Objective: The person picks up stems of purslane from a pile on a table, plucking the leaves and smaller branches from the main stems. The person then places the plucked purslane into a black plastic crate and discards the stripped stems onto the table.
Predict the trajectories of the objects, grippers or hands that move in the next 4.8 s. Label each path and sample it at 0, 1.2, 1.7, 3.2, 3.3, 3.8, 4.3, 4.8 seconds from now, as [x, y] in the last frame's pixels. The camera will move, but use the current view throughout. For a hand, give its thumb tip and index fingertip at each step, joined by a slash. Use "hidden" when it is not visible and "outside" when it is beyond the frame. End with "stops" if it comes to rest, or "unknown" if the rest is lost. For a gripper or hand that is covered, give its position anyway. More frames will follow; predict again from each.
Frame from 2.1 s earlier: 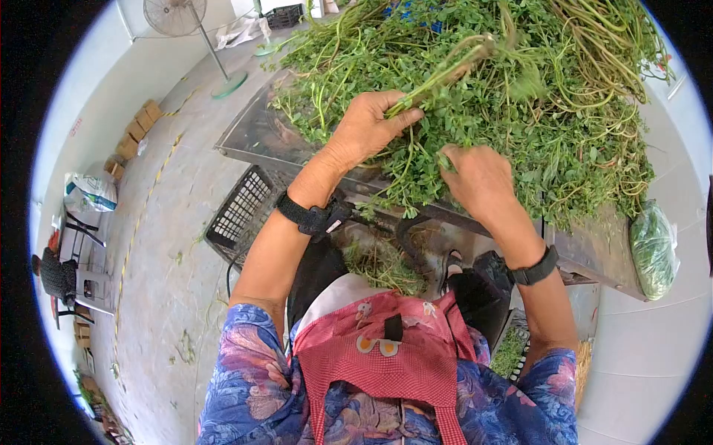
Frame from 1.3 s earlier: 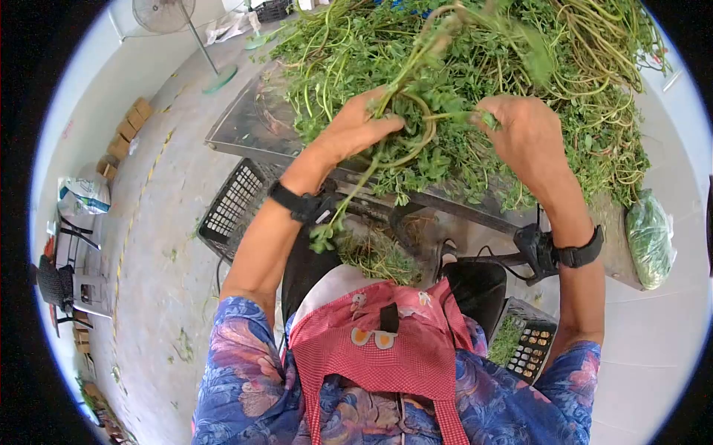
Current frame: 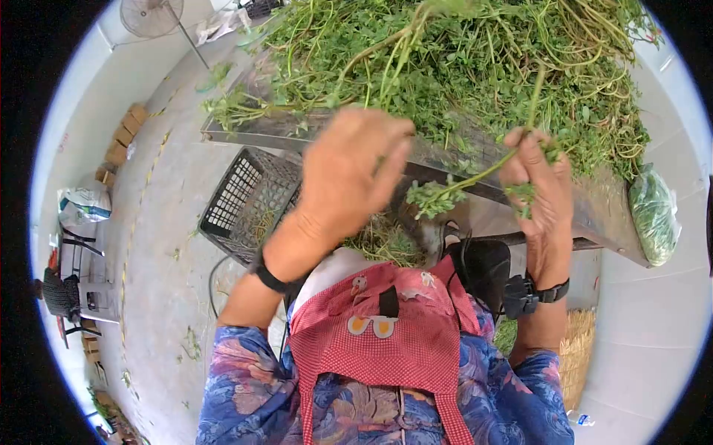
slender purslane sprig: [496, 167] [467, 193] [415, 172] [429, 182] [427, 190] [408, 180] [419, 191] [439, 225]
small bunch of plucked purslane leaves: [521, 197] [502, 223] hidden hidden hidden hidden hidden hidden
left hand: [400, 151]/[405, 117] [441, 206]/[439, 211] [419, 181]/[423, 187] [440, 210]/[436, 205] [450, 225]/[447, 218] [421, 192]/[422, 187] [437, 215]/[429, 216] [430, 231]/[424, 225]
right hand: [531, 133]/[507, 139] [498, 182]/[493, 196] [562, 279]/[569, 284] [447, 223]/[444, 223] [455, 211]/[451, 214] [459, 220]/[454, 215] [452, 228]/[450, 221] [449, 229]/[453, 223]

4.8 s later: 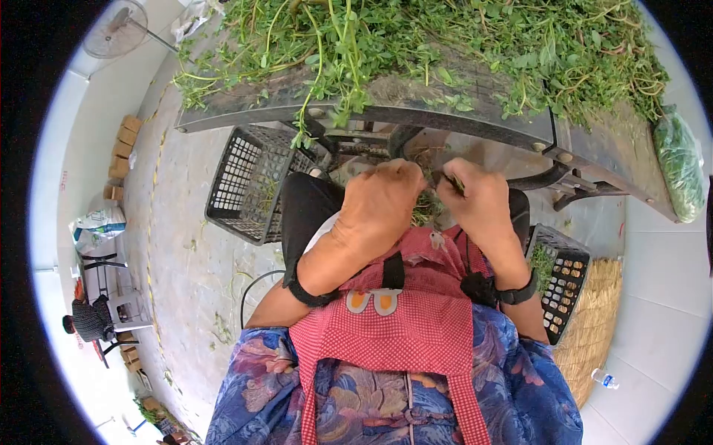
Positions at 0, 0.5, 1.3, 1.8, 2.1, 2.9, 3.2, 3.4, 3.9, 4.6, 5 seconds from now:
large purslane plant with brown stem: [303, 13] [303, 13] [303, 13] [303, 13] [303, 13] [303, 13] [303, 13] outside outside outside outside
slender purslane sprig: [429, 178] [423, 170] [418, 169] [385, 158] [396, 185] hidden hidden hidden hidden hidden hidden
forked leafy purslane sprig: hidden hidden hidden [345, 15] [345, 15] [345, 15] [345, 15] outside [386, 13] [413, 29] [416, 78]
handful of plucked purslane tips: hidden [493, 171] [468, 173] [458, 158] [483, 141] [530, 26] outside outside hidden hidden hidden
left hand: [418, 186]/[411, 179] [406, 174]/[402, 177] [401, 178]/[393, 174] [362, 170]/[356, 165] [370, 195]/[373, 188] [222, 113]/[210, 103] outside outside [381, 17]/[403, 30] [409, 35]/[411, 53] outside
right hand: [442, 181]/[447, 173] [469, 163]/[467, 159] [453, 164]/[454, 159] [430, 161]/[432, 158] [469, 138]/[469, 138] [490, 12]/[487, 15] outside outside outside outside/[406, 11] [405, 23]/[400, 46]

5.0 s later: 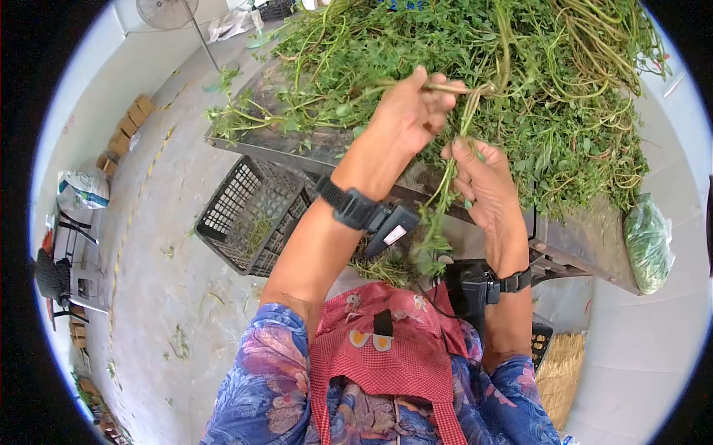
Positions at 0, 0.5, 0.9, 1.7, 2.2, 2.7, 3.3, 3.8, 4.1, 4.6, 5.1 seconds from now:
large purslane plant with brown stem: [432, 88] [445, 76] [381, 87] stops
forked leafy purslane sprig: [449, 178] [506, 205] [481, 192] [449, 189] [429, 199] [423, 195] [430, 214] [431, 213] [426, 210] [423, 206] [447, 211]
handful of plucked purslane tips: hidden hidden hidden [504, 249] [494, 229] [453, 242] [468, 243] [471, 228] [489, 237] [461, 240] [478, 228]
left hand: [416, 64]/[439, 81] [430, 49]/[443, 66] [424, 190]/[429, 212] [447, 201]/[456, 209] [430, 189]/[443, 196] [421, 187]/[435, 192] [428, 211]/[441, 219] [434, 223]/[436, 227] [421, 215]/[425, 223] [421, 214]/[424, 220] [444, 222]/[444, 225]
right hand: [457, 138]/[446, 151] [539, 174]/[522, 179] [506, 192]/[494, 180] [481, 228]/[485, 215] [476, 211]/[473, 205] [430, 238]/[431, 235] [472, 216]/[462, 216] [450, 214]/[447, 226] [462, 220]/[465, 217] [442, 231]/[445, 227] [457, 219]/[461, 221]

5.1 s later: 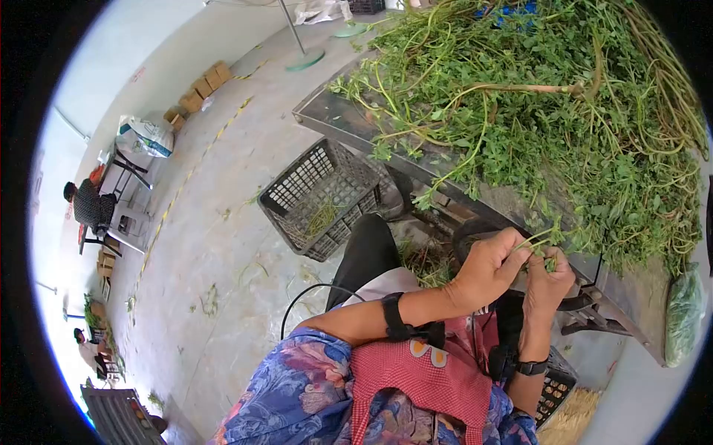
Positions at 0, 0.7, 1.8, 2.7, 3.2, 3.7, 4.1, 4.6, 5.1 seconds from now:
forked leafy purslane sprig: [526, 241] [515, 229] [522, 242] [519, 252] [523, 257] [516, 251] [511, 265] [504, 253] [506, 251]
handful of plucked purslane tips: [549, 264] [587, 290] [551, 291] [575, 284] [543, 284] [561, 296] [541, 279] [554, 287] [522, 273]
left hand: [524, 252]/[523, 254] [514, 234]/[513, 242] [517, 243]/[520, 255] [518, 256]/[517, 264] [521, 255]/[524, 269] [514, 250]/[515, 263] [520, 251]/[522, 269] [505, 224]/[519, 250] [506, 211]/[531, 242]
right hand: [532, 251]/[536, 254] [614, 267]/[601, 281] [560, 254]/[539, 249] [587, 256]/[575, 250] [558, 250]/[542, 240] [567, 260]/[561, 281] [526, 260]/[523, 261] [550, 267]/[546, 254] [507, 260]/[510, 256]

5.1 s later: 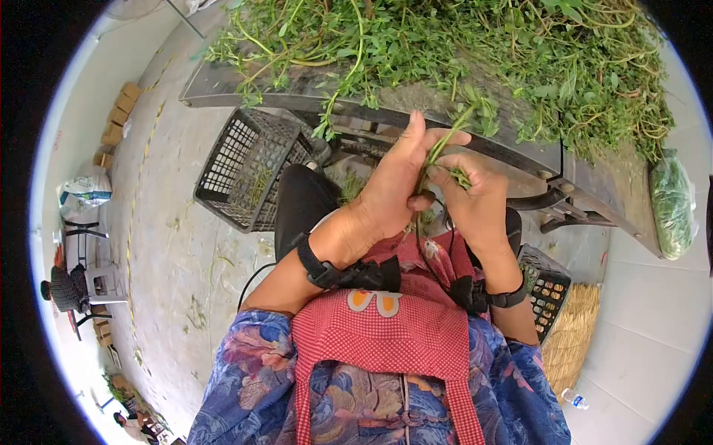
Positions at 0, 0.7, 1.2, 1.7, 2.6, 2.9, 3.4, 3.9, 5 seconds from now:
large purslane plant with brown stem: [332, 9] [332, 9] [332, 9] [332, 9] outside [417, 14] [435, 20] [425, 40] [417, 12]
forked leafy purslane sprig: [431, 158] [440, 138] [444, 159] [232, 163] hidden hidden hidden hidden hidden
handful of plucked purslane tips: [461, 180] [533, 162] [514, 165] [560, 182] hidden hidden hidden hidden hidden
left hand: [411, 109]/[463, 139] [435, 149]/[446, 169] [435, 169]/[432, 192] [234, 168]/[227, 168] [425, 2]/outside [443, 17]/outside [492, 28]/[482, 25] [498, 81]/[476, 76] [439, 97]/[431, 59]
right hand: [436, 168]/[439, 162] [507, 146]/[504, 129] [491, 149]/[491, 146] [574, 149]/[560, 150] [596, 253]/[600, 254] [564, 23]/[525, 23] outside outside [554, 66]/[523, 66]

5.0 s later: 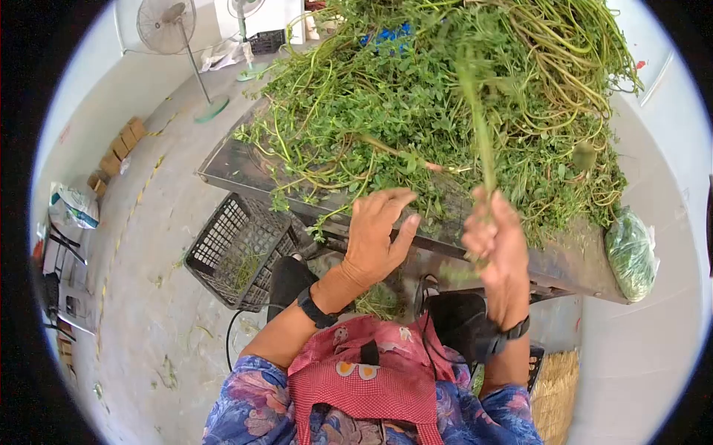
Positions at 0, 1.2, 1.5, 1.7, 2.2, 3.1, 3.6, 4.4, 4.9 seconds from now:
long thick green purslane branch: [481, 133] [432, 216] [433, 219] [428, 221] [432, 227] [427, 228] [430, 224] [430, 233] [433, 230]
left hand: [415, 220]/[411, 193] [426, 254]/[430, 254] [424, 258]/[425, 264] [421, 260]/[429, 257] [425, 268]/[438, 253] [416, 261]/[424, 272] [420, 264]/[421, 271] [423, 273]/[428, 279] [425, 261]/[434, 269]
right hand: [495, 190]/[473, 193] [428, 279]/[421, 283] [416, 338]/[415, 339] [456, 277]/[450, 276] [434, 265]/[432, 268] [454, 265]/[443, 277] [432, 255]/[428, 264] [436, 243]/[429, 240] [452, 245]/[449, 249]

